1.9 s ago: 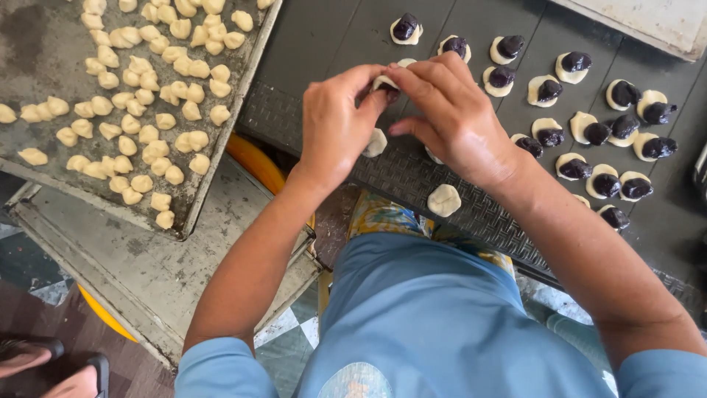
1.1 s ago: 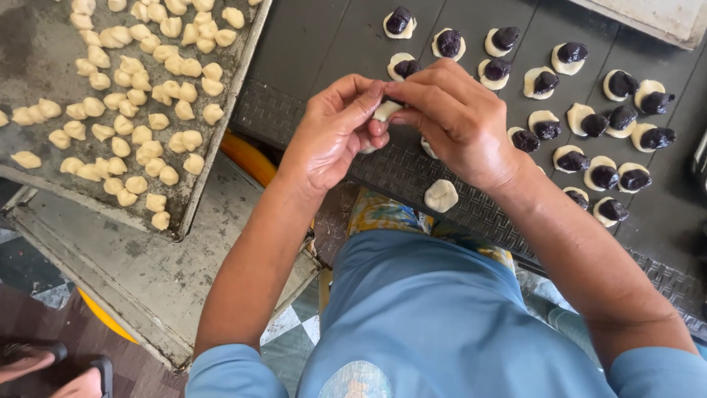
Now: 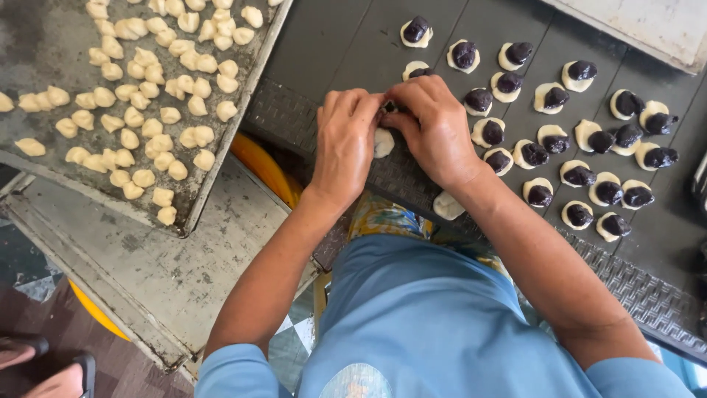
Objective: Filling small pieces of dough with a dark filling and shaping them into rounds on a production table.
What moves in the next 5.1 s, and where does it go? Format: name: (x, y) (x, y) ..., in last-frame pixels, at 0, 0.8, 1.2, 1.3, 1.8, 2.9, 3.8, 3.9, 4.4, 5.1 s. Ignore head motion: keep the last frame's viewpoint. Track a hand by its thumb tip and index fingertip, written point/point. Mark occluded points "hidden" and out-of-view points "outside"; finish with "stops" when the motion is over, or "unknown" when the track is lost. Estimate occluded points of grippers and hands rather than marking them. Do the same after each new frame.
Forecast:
filled dough round: (418, 73) (418, 73) hidden hidden hidden (413, 77) (429, 66) (440, 64) (429, 82) (430, 85)
left hand: (378, 110)/(383, 105) (371, 118)/(383, 113) (352, 104)/(355, 94) (372, 110)/(371, 93) (375, 101)/(375, 79) (417, 85)/(413, 50) (463, 57)/(456, 50) (461, 51)/(457, 44) (430, 78)/(443, 58) (427, 84)/(431, 75)
right hand: (380, 113)/(393, 101) (390, 107)/(394, 105) (376, 91)/(381, 92) (391, 67)/(393, 70) (369, 32)/(371, 9) (424, 57)/(425, 64) (444, 63)/(452, 43) (451, 53)/(450, 46) (431, 92)/(447, 76) (434, 76)/(441, 79)

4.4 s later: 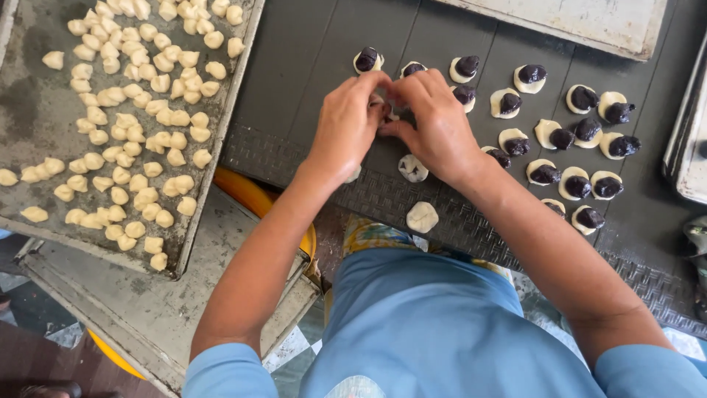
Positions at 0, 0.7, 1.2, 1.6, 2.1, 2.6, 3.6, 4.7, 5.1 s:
left hand: (381, 106)/(389, 87) (376, 113)/(379, 105) (307, 110)/(302, 74) (363, 66)/(364, 42) (365, 68)/(366, 38) (366, 61)/(363, 57) (360, 52)/(367, 20) (305, 84)/(297, 42) (339, 58)/(351, 36)
right hand: (383, 120)/(392, 105) (384, 105)/(389, 106) (320, 94)/(313, 24) (387, 24)/(378, 10) (370, 62)/(364, 62) (369, 61)/(371, 42) (365, 63)/(375, 55) (311, 38)/outside outside

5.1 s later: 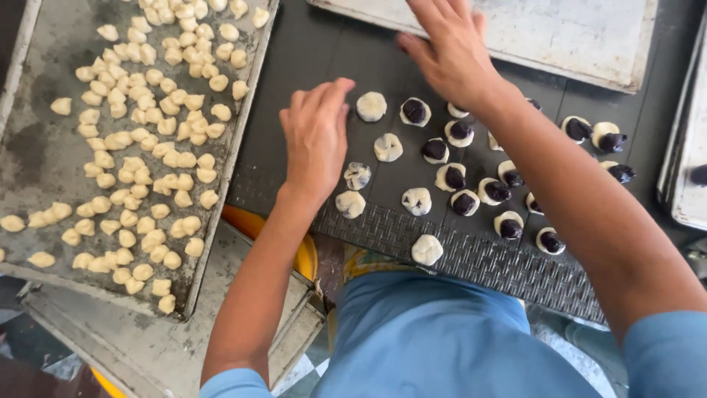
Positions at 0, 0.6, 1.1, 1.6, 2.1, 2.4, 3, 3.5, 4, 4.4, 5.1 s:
filled dough round: (371, 106) (371, 106) (371, 106) (371, 106) (371, 106) (371, 106) (371, 106) (371, 106) (371, 106) (380, 107) (595, 32)
filled dough round: (414, 112) (419, 121) (420, 121) (438, 106) (433, 110) (426, 106) (426, 101) (430, 104) (428, 106) (424, 107) (643, 45)
left hand: (343, 107)/(354, 87) (419, 119)/(417, 114) (406, 112)/(412, 119) (448, 93)/(446, 100) (437, 95)/(439, 103) (417, 98)/(438, 63) (420, 102)/(424, 99) (420, 106)/(421, 105) (386, 101)/(385, 62) (377, 111)/(375, 86) (586, 27)/(609, 10)
right hand: (404, 42)/(400, 3) (421, 103)/(425, 104) (426, 124)/(424, 110) (427, 109)/(444, 87) (445, 111)/(452, 96) (434, 97)/(442, 102) (426, 107)/(444, 102) (439, 106)/(448, 106) (387, 68)/(396, 10) (406, 88)/(419, 45) (633, 35)/(627, 38)

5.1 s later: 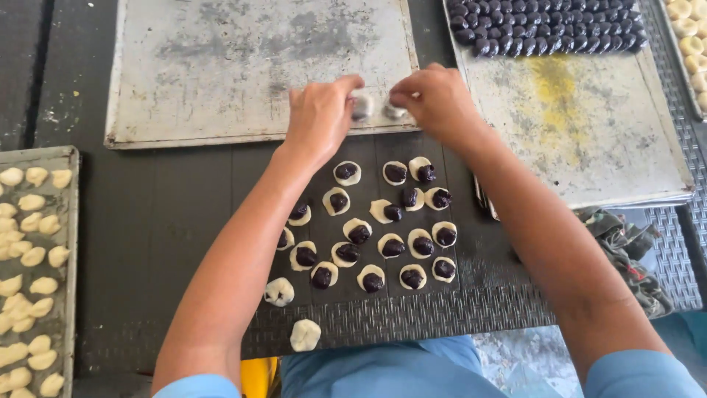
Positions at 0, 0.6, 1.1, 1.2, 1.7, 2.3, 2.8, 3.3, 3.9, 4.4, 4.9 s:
filled dough round: (279, 292) (279, 292) (279, 292) (279, 292) (279, 292) (279, 292) (279, 292) (279, 292) (279, 292) (283, 323) (393, 70)
filled dough round: (232, 257) (232, 257) (232, 257) (232, 257) (232, 257) (232, 257) (232, 257) (232, 257) (232, 257) (243, 261) (372, 82)
filled dough round: (360, 105) (374, 111) (379, 121) (378, 120) (383, 122) (381, 121) stops
filled dough round: (394, 108) (393, 111) (397, 120) (402, 117) (400, 122) (400, 122) (394, 123) (387, 125) stops
left hand: (352, 102)/(362, 86) (380, 103)/(378, 95) (377, 133)/(379, 110) (378, 133)/(378, 110) (386, 134)/(386, 112) (382, 138)/(382, 114) (382, 136)/(380, 109) (342, 125)/(351, 96) (179, 292)/(178, 275) (250, 270)/(234, 259) (372, 113)/(366, 83)
right hand: (390, 98)/(390, 99) (395, 107)/(402, 92) (401, 113)/(406, 106) (408, 111)/(406, 106) (393, 132)/(399, 116) (399, 132)/(400, 108) (378, 148)/(393, 102) (347, 159)/(367, 109) (278, 284)/(260, 275) (284, 319)/(284, 308) (392, 116)/(393, 89)

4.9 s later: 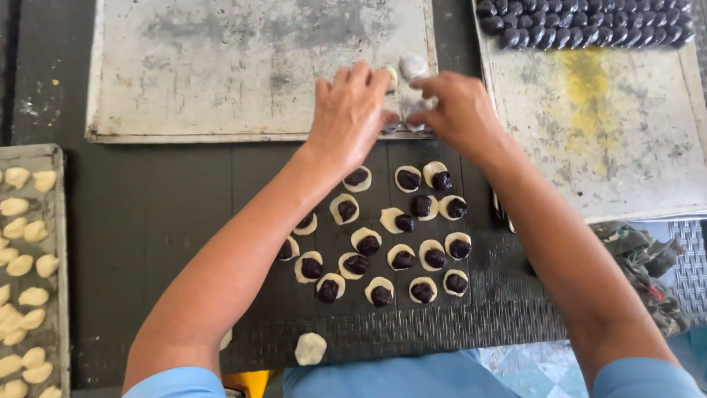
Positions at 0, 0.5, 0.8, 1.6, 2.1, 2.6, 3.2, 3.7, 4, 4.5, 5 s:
filled dough round: (413, 67) (413, 67) (413, 67) (414, 61) (361, 113) (365, 113) (383, 105) stops
filled dough round: (389, 77) (386, 75) (386, 75) (393, 78) (340, 105) (343, 109) (349, 108) (349, 108) (349, 108) (368, 112) (367, 114)
pale metal baking tray: (263, 53) (263, 53) (263, 53) (263, 53) (263, 53) (263, 53) (263, 53) (284, 38) (289, 49) (292, 64) (292, 64)
left hand: (387, 113)/(382, 80) (383, 111)/(396, 89) (377, 114)/(393, 86) (378, 78)/(383, 70) (334, 96)/(332, 98) (345, 131)/(344, 104) (280, 102)/(289, 72) (112, 102)/(105, 95) (152, 119)/(131, 70) (354, 110)/(357, 110) (371, 111)/(366, 103)
right hand: (409, 116)/(411, 85) (412, 118)/(415, 95) (402, 127)/(420, 81) (408, 61)/(418, 49) (379, 81)/(376, 87) (348, 129)/(351, 107) (357, 108)/(361, 86) (422, 134)/(446, 85) (448, 124)/(464, 81) (421, 123)/(419, 106) (393, 123)/(397, 112)

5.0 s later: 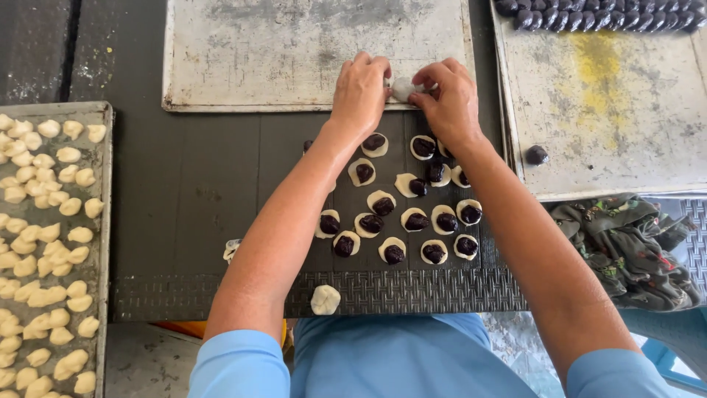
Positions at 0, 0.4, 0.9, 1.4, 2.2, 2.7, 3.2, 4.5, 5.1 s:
filled dough round: (232, 251) (232, 251) (232, 251) (232, 251) (233, 262) (356, 87) (348, 83) (333, 100) hidden
filled dough round: (240, 282) (240, 282) (240, 282) (240, 282) (239, 286) (253, 230) (316, 90) (316, 96) (303, 101)
filled dough round: (386, 87) (375, 88) (372, 95) stops
left hand: (389, 86)/(385, 78) (380, 101)/(383, 71) (355, 86)/(370, 57) (244, 130)/(229, 139) (243, 298)/(220, 287) (243, 232)/(248, 211) (319, 74)/(314, 72) (318, 95)/(324, 75) (299, 88)/(307, 63)
right hand: (410, 95)/(413, 84) (401, 89)/(400, 67) (363, 124)/(388, 74) (329, 133)/(351, 85) (232, 270)/(231, 255) (338, 93)/(337, 87) (348, 76)/(353, 70) (319, 129)/(339, 79) (290, 134)/(318, 78)

